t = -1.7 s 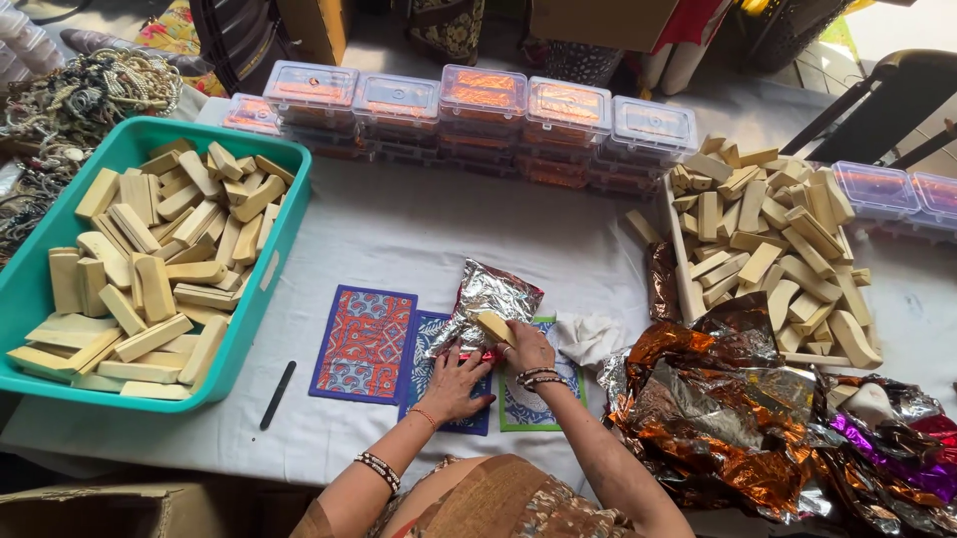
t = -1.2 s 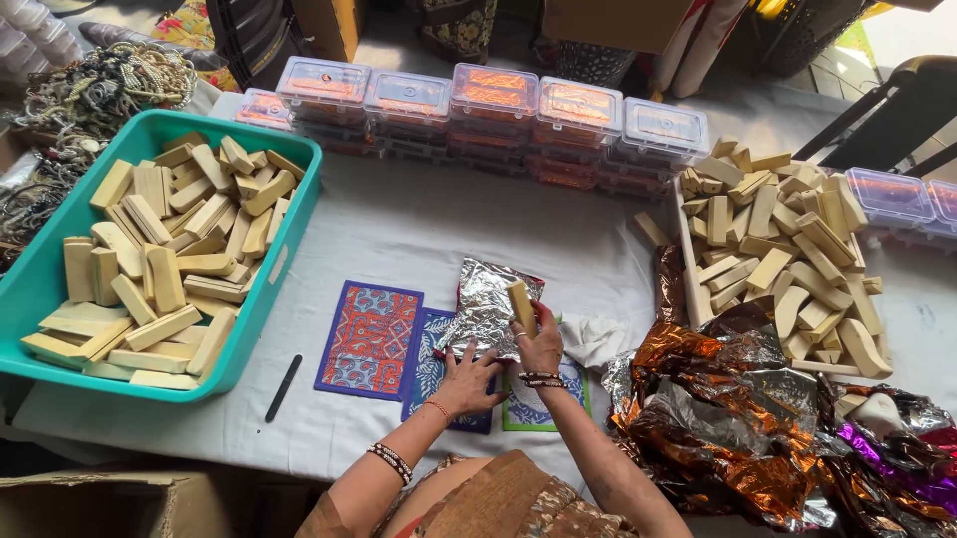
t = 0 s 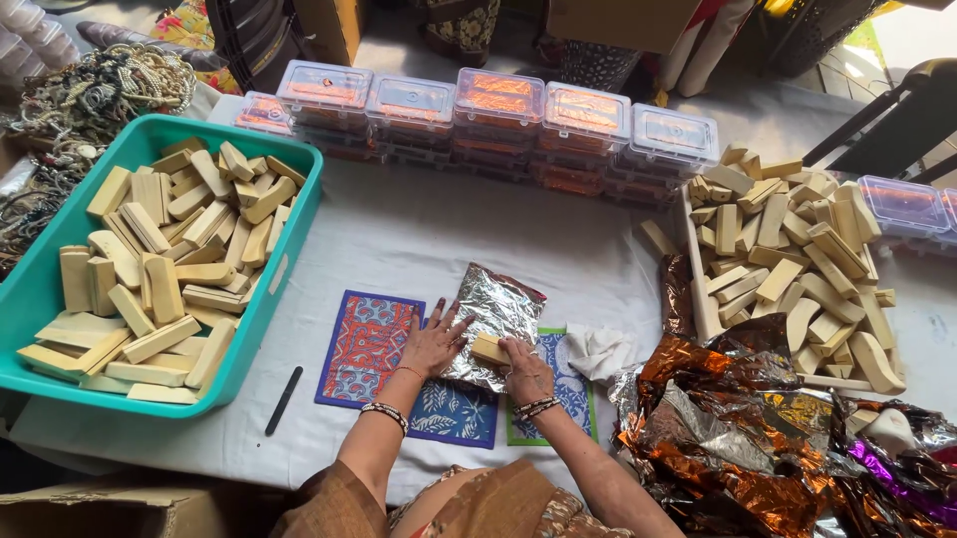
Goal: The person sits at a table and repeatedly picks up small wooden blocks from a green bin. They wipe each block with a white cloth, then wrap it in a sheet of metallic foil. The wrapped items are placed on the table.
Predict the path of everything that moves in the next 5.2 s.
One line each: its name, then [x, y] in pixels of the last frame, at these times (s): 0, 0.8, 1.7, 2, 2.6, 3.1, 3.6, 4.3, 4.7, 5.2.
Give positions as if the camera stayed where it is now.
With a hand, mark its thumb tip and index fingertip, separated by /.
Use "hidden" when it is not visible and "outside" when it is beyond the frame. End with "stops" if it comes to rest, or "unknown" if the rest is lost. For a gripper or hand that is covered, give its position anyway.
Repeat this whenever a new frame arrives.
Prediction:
red and silver foil sheet: [496, 317] [491, 309] [491, 308] [494, 312] [493, 310] [480, 315] [481, 316] [477, 321] [476, 328] [486, 339]
small wooden block: [490, 350] [489, 331] [483, 337] [484, 348] [494, 347] hidden hidden hidden hidden hidden
left hand: [467, 337]/[472, 313] [504, 393]/[506, 361] [494, 406]/[498, 375] [466, 379]/[473, 364] [479, 344]/[480, 337] [477, 322]/[477, 313] [482, 340]/[483, 322] [478, 359]/[483, 333] [474, 354]/[478, 329] [476, 342]/[478, 328]
right hand: [503, 366]/[501, 341] [494, 351]/[499, 325] [490, 353]/[492, 328] [493, 364]/[494, 340] [491, 369]/[501, 340] [503, 342]/[506, 333] [501, 337]/[506, 326] [510, 332]/[515, 312] [494, 356]/[492, 332] [495, 341]/[503, 327]

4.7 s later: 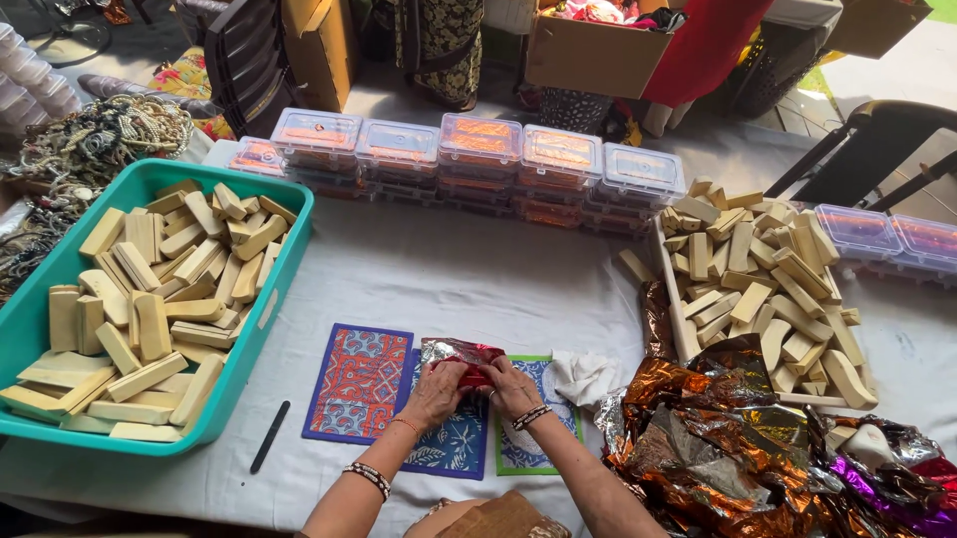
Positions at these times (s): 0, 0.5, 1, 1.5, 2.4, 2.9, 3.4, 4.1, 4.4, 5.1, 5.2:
red and silver foil sheet: [464, 362] [473, 372] [477, 366] [477, 389] [477, 373] [477, 376] [498, 349] [476, 339] [476, 358] [576, 288] [610, 282]
left hand: [462, 387]/[466, 363] [463, 376]/[465, 361] [465, 391]/[470, 361] [462, 400]/[471, 377] [467, 371]/[472, 356] [468, 374]/[470, 359] [483, 361]/[480, 345] [493, 357]/[492, 347] [490, 363]/[489, 358] [436, 315]/[435, 308] [458, 360]/[449, 344]
right hand: [481, 388]/[479, 365] [483, 374]/[490, 360] [492, 379]/[486, 360] [485, 402]/[486, 383] [490, 382]/[486, 361] [488, 397]/[488, 363] [519, 359]/[504, 357] [501, 380]/[508, 350] [493, 402]/[506, 364] [590, 315]/[593, 305] [608, 305]/[621, 296]

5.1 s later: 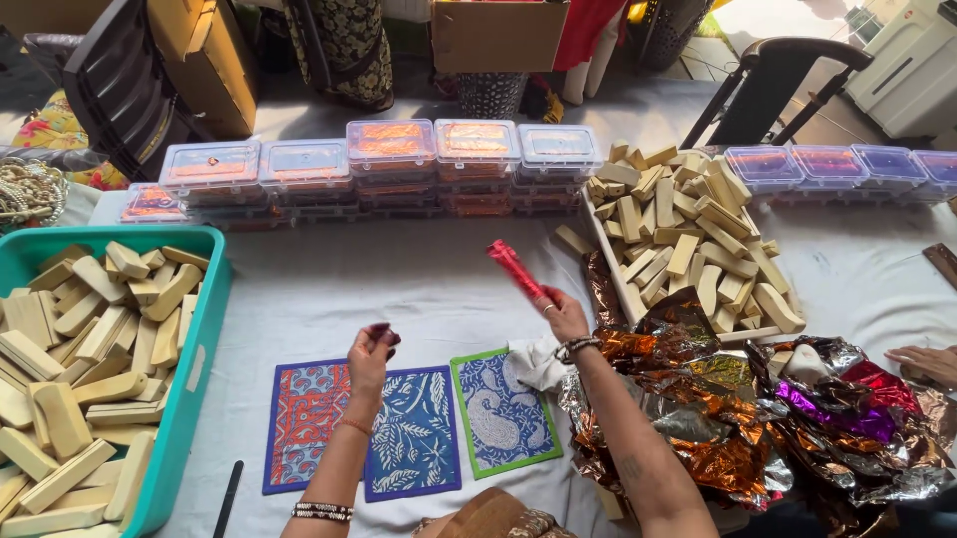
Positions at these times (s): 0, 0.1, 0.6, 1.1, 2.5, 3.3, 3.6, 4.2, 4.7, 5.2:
red and silver foil sheet: [519, 273] [552, 260] [573, 262] [567, 281] stops
white cloth: [537, 363] [537, 363] [537, 363] [527, 364] [459, 387] [451, 385] [452, 387] [455, 330] [434, 350] [464, 323]
small wooden block: hidden hidden hidden hidden hidden [288, 339] [378, 369] [463, 372] [446, 381] [438, 334]
small wooden block: hidden hidden hidden hidden hidden [269, 347] [358, 377] [344, 388] stops
left hand: [381, 331]/[380, 324] [415, 371]/[404, 356] [425, 410]/[411, 375] [425, 412]/[412, 374] [163, 330]/[116, 319] [274, 348]/[269, 350] [371, 378]/[355, 377] [453, 366]/[461, 371] [445, 371]/[453, 377] [428, 343]/[439, 344]
right hand: [537, 297]/[540, 286] [554, 283]/[566, 271] [570, 295]/[585, 281] [519, 327]/[537, 308] [469, 422]/[467, 391] [462, 421]/[459, 393] [474, 407]/[467, 393] [469, 329]/[471, 329] [438, 353]/[438, 351] [494, 306]/[471, 308]

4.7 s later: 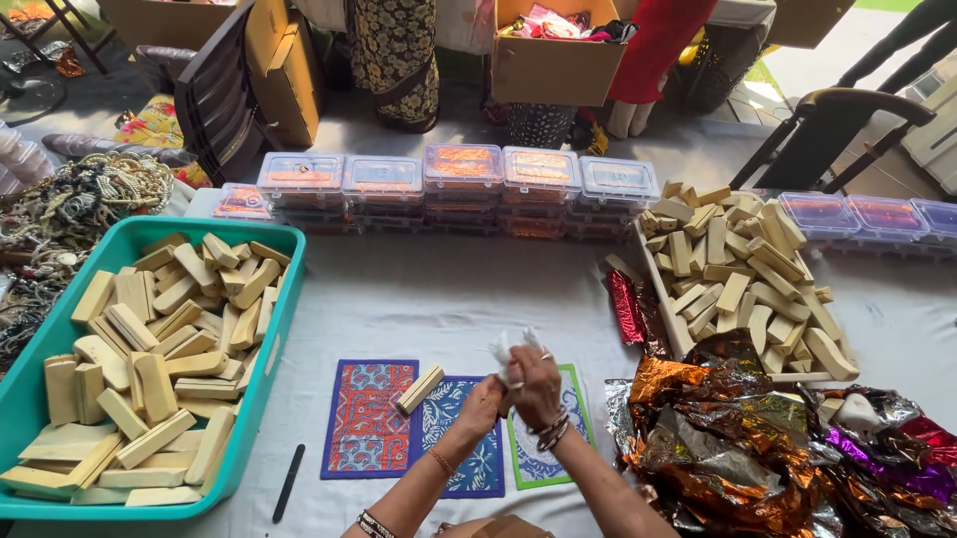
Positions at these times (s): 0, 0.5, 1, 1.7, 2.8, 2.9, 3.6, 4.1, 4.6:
white cloth: [513, 356] [535, 333] [523, 365] [478, 354] [516, 317] [502, 338] [466, 372] [469, 375] [489, 352]
small wooden block: [504, 389] [505, 342] [510, 384] hidden [505, 359] [489, 364] [502, 354] [510, 347] [514, 339]
left hand: [504, 379]/[509, 386] [497, 350]/[504, 351] [518, 395]/[501, 366] [493, 356]/[500, 361] [500, 353]/[509, 345] [484, 348]/[499, 346] [499, 366]/[510, 376] [498, 364]/[507, 363] [494, 350]/[507, 350]
right hand: [510, 359]/[507, 358] [560, 319]/[535, 320] [511, 356]/[517, 369] [485, 358]/[475, 354] [530, 315]/[523, 319] [509, 347]/[503, 330] [485, 377]/[471, 363] [482, 374]/[468, 365] [488, 367]/[478, 354]

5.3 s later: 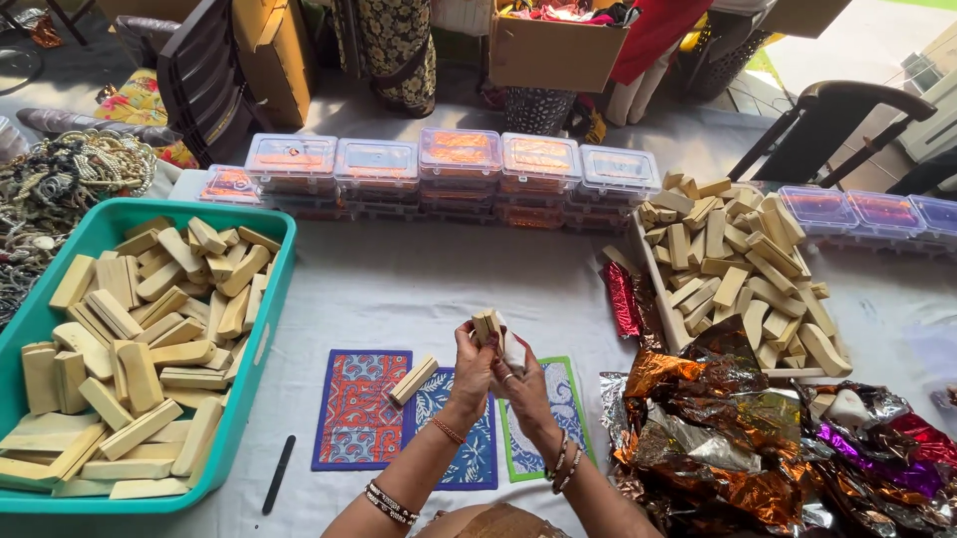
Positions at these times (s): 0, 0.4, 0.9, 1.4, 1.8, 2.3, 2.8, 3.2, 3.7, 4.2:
white cloth: [511, 351] [520, 324] [524, 303] [522, 311] [485, 360] [528, 338] [576, 312] [529, 321] [542, 353] [551, 383]
small wooden block: [486, 326] [525, 355] [528, 359] [530, 368] [539, 333] [520, 325] [538, 359] [520, 363] [530, 382] [507, 396]
left hand: [490, 333]/[482, 321] [513, 349]/[511, 355] [505, 344]/[518, 372] [513, 354]/[521, 381] [516, 363]/[519, 369] [506, 348]/[504, 342] [536, 380]/[514, 352] [503, 352]/[509, 364] [520, 383]/[518, 389] [440, 375]/[415, 351]
right hand: [495, 358]/[503, 335] [525, 317]/[535, 323] [539, 296]/[527, 303] [548, 295]/[536, 309] [498, 368]/[489, 359] [517, 347]/[513, 332] [575, 316]/[565, 316] [536, 311]/[525, 317] [555, 337]/[546, 347] [555, 418]/[551, 386]

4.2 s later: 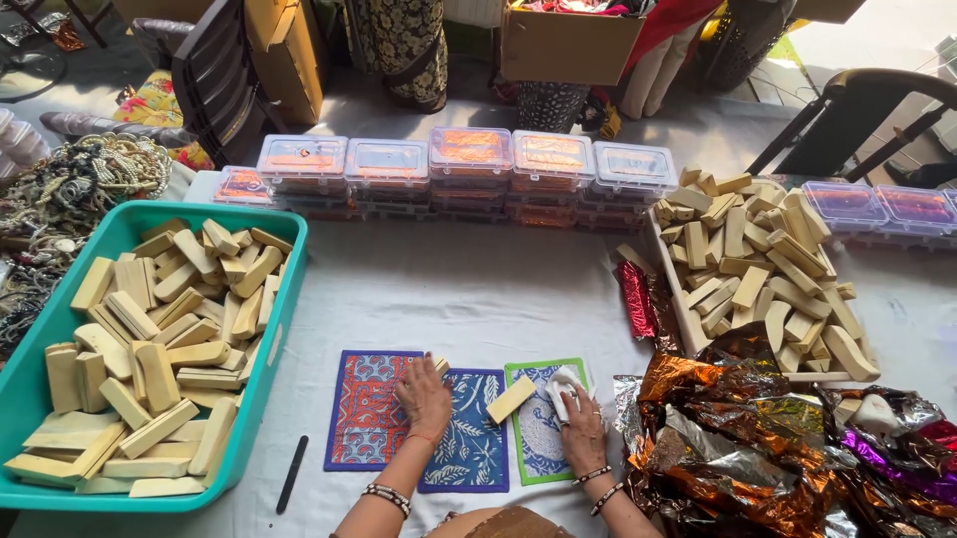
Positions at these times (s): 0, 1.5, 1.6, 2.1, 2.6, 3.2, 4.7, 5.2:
white cloth: [564, 389] [522, 370] [510, 353] [522, 375] [567, 341] [566, 359] [518, 373] [507, 371]
small wooden block: [432, 371] hidden hidden hidden [521, 385] [521, 385] [517, 420] hidden
left hand: [452, 378]/[428, 353] [515, 354]/[538, 355] [519, 357]/[539, 358] [506, 352]/[528, 353] [514, 365]/[530, 362] [523, 371]/[528, 378] [521, 379]/[533, 387] [520, 370]/[532, 371]
right hand: [568, 424]/[564, 392] [543, 363]/[545, 344] [512, 374]/[506, 350] [519, 378]/[524, 350] [573, 340]/[560, 339] [575, 359]/[557, 355] [527, 350]/[523, 345] [513, 384]/[505, 369]

